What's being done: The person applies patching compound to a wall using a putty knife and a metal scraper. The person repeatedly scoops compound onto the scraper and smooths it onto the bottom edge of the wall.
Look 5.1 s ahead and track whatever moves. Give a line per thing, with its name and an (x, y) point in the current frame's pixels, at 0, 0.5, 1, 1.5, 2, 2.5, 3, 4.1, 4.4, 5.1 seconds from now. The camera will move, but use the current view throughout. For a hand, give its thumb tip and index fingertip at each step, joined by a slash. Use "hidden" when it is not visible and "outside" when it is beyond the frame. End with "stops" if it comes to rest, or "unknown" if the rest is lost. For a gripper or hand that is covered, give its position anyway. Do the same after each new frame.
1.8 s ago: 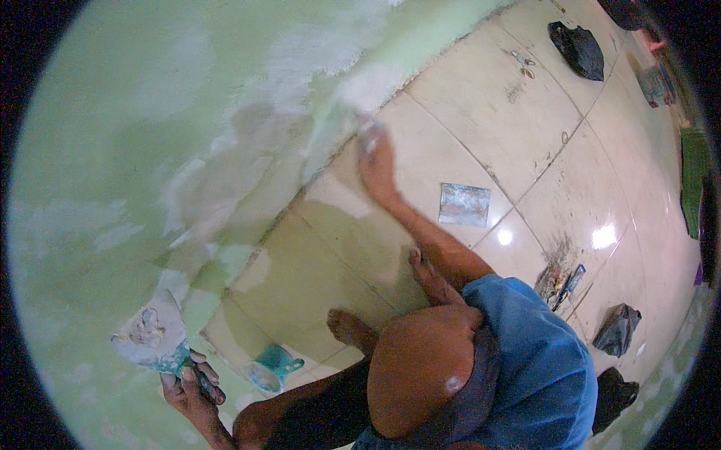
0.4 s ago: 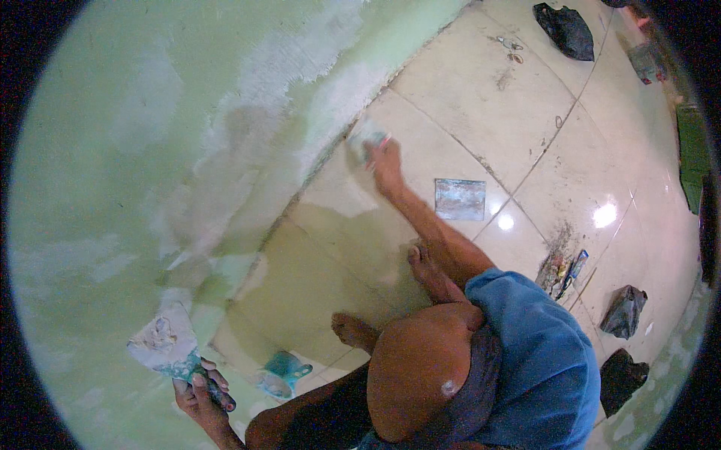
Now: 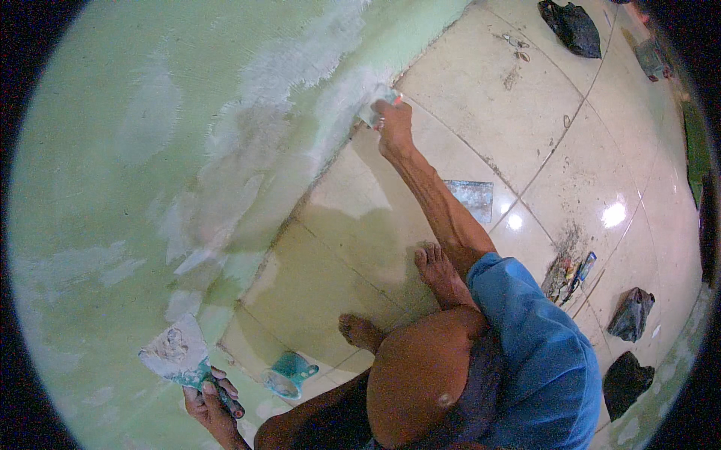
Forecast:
putty knife with teal handle: (189, 370) (189, 366) (186, 363) (303, 253) (323, 204) (333, 210) (343, 206) (334, 209) (338, 204) (347, 211)
metal scraper with red edge: (380, 106) (391, 95) (407, 102) (382, 166) (396, 173) (395, 176) (387, 176) (385, 191) (374, 200) (366, 184)
left hand: (206, 382)/(211, 375) (204, 377)/(211, 373) (204, 376)/(206, 369) (289, 267)/(301, 260) (332, 229)/(334, 230) (341, 223)/(346, 223) (354, 226)/(343, 206) (347, 216)/(349, 214) (351, 218)/(350, 209) (356, 228)/(350, 213)
right hand: (370, 102)/(370, 103) (384, 98)/(383, 99) (410, 107)/(409, 112) (403, 178)/(381, 156) (411, 170)/(405, 170) (407, 169)/(406, 168) (402, 171)/(405, 173) (399, 192)/(389, 184) (390, 198)/(382, 198) (385, 185)/(381, 193)

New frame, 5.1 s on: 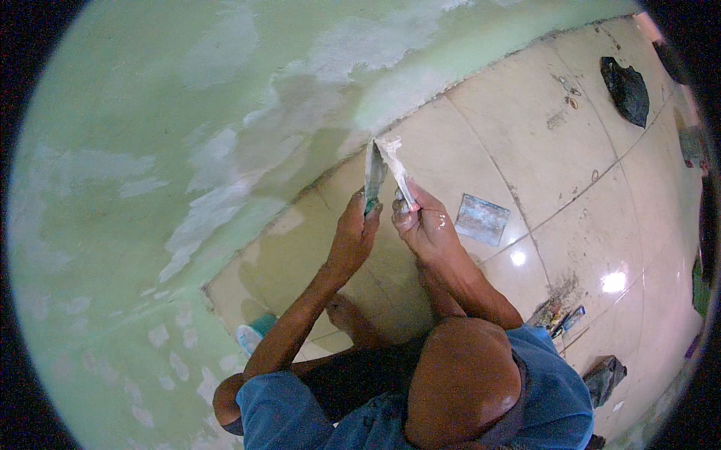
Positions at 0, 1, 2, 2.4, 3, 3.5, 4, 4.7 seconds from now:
putty knife with teal handle: (373, 193) (362, 192) (368, 206) (367, 204) (354, 193) (359, 192) (348, 188) (237, 253)
metal scraper with red edge: (398, 174) (383, 183) (405, 162) (402, 161) (439, 156) (451, 166) (401, 192) (449, 97)
left hand: (376, 212)/(375, 196) (372, 209)/(368, 205) (360, 208)/(371, 211) (360, 210)/(368, 210) (346, 200)/(356, 201) (356, 202)/(364, 206) (346, 199)/(352, 202) (238, 265)/(243, 265)
right hand: (415, 180)/(410, 187) (400, 191)/(391, 196) (435, 173)/(406, 151) (434, 177)/(407, 152) (445, 173)/(446, 160) (457, 177)/(456, 165) (422, 209)/(402, 193) (440, 110)/(450, 95)

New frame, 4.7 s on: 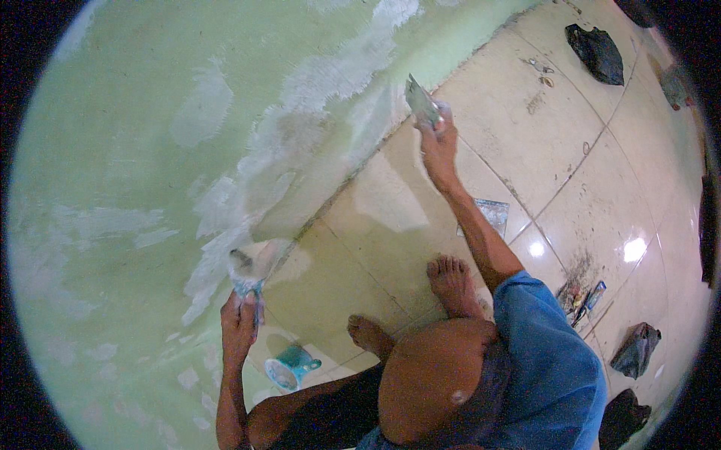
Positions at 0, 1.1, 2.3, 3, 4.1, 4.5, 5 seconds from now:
putty knife with teal handle: (249, 286) (235, 287) (231, 295) (225, 293) (222, 301) stops
metal scraper with red edge: (424, 105) (382, 97) (370, 129) (304, 142) (372, 146) (345, 184) (318, 185)
left hand: (251, 297)/(256, 297) (233, 294)/(245, 298) (229, 299)/(241, 303) (224, 300)/(237, 302) (223, 305)/(235, 307) (225, 300)/(235, 298) (226, 305)/(236, 303)
right hand: (418, 119)/(424, 102) (371, 119)/(378, 89) (359, 152)/(358, 119) (306, 176)/(310, 136) (357, 165)/(366, 138) (339, 189)/(347, 169) (319, 195)/(322, 169)

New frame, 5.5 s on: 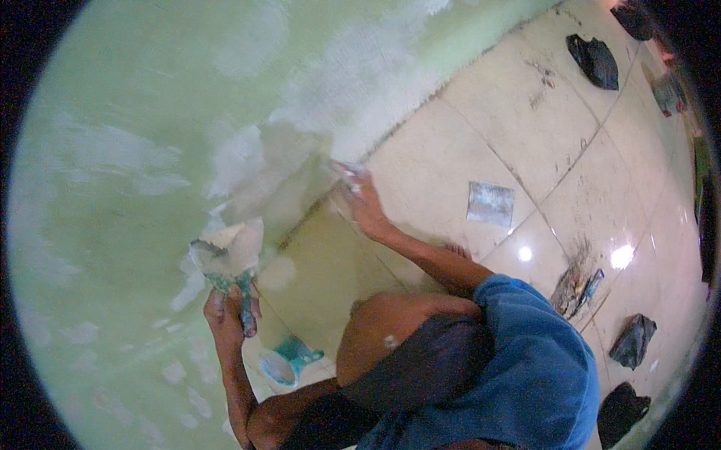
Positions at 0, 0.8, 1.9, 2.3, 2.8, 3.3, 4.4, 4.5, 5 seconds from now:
metal scraper with red edge: (347, 172) (402, 37) (322, 68) (329, 62) (306, 100) (342, 108) (372, 73) (323, 68) (332, 89)
right hand: (348, 186)/(348, 168) (373, 57)/(389, 9) (327, 100)/(322, 45) (343, 91)/(316, 63) (332, 116)/(301, 76) (360, 119)/(331, 85) (372, 95)/(359, 56) (331, 101)/(314, 57) (347, 112)/(312, 94)

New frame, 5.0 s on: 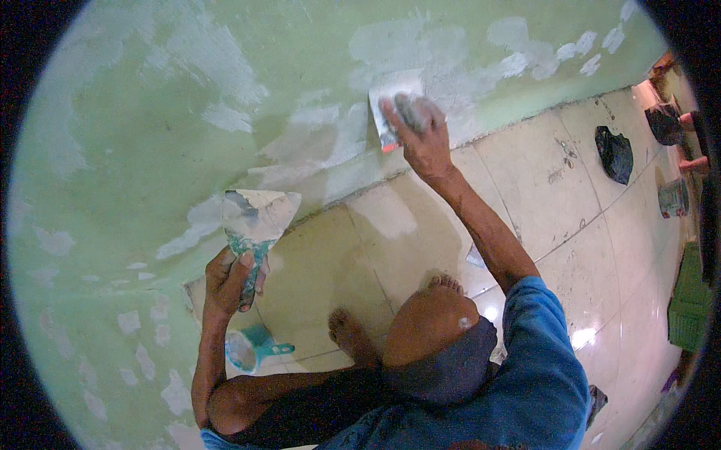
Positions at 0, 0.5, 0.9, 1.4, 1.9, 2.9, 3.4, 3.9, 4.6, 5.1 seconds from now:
putty knife with teal handle: (254, 244) (254, 242) (253, 245) (256, 244) (247, 249) (253, 245) (255, 242) (251, 243) (255, 244) (299, 204)
metal scraper with red edge: (398, 108) (379, 127) (416, 105) (398, 113) (343, 142) (391, 117) (436, 130) (467, 120) (487, 70) (400, 180)
left hand: (239, 252)/(251, 262) (245, 249)/(255, 257) (249, 255)/(254, 258) (248, 249)/(260, 257) (248, 250)/(260, 258) (247, 250)/(258, 255) (249, 248)/(259, 257) (248, 249)/(259, 257) (250, 248)/(262, 257) (291, 208)/(304, 215)
right hand: (399, 132)/(382, 105) (386, 146)/(384, 106) (417, 128)/(410, 95) (390, 136)/(403, 98) (361, 158)/(364, 117) (411, 129)/(403, 90) (451, 135)/(441, 105) (473, 129)/(472, 98) (462, 102)/(490, 69) (413, 196)/(396, 161)

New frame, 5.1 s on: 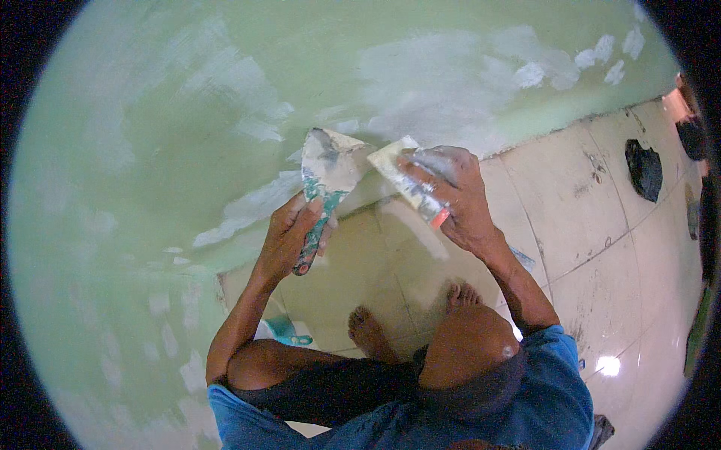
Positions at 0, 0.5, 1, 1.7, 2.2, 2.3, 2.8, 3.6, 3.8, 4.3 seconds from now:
putty knife with teal handle: (324, 197) (318, 192) (321, 205) (314, 205) (306, 214) (308, 213) (305, 213) (303, 214) (302, 215) (296, 216)
metal scraper with red edge: (408, 180) (409, 210) (501, 85) (451, 130) (492, 114) (513, 75) (476, 73) (489, 108) (503, 74) (517, 91)
left hand: (316, 200)/(329, 207) (308, 202)/(315, 211) (312, 206)/(320, 220) (309, 206)/(316, 218) (300, 217)/(308, 230) (304, 213)/(312, 227) (296, 215)/(305, 227) stops
right hand: (422, 195)/(403, 163) (427, 220)/(401, 205) (495, 109)/(507, 75) (458, 143)/(460, 107) (492, 128)/(496, 95) (492, 106)/(504, 70) (481, 104)/(472, 72) (502, 118)/(488, 88) (510, 94)/(503, 62) (519, 108)/(518, 78)

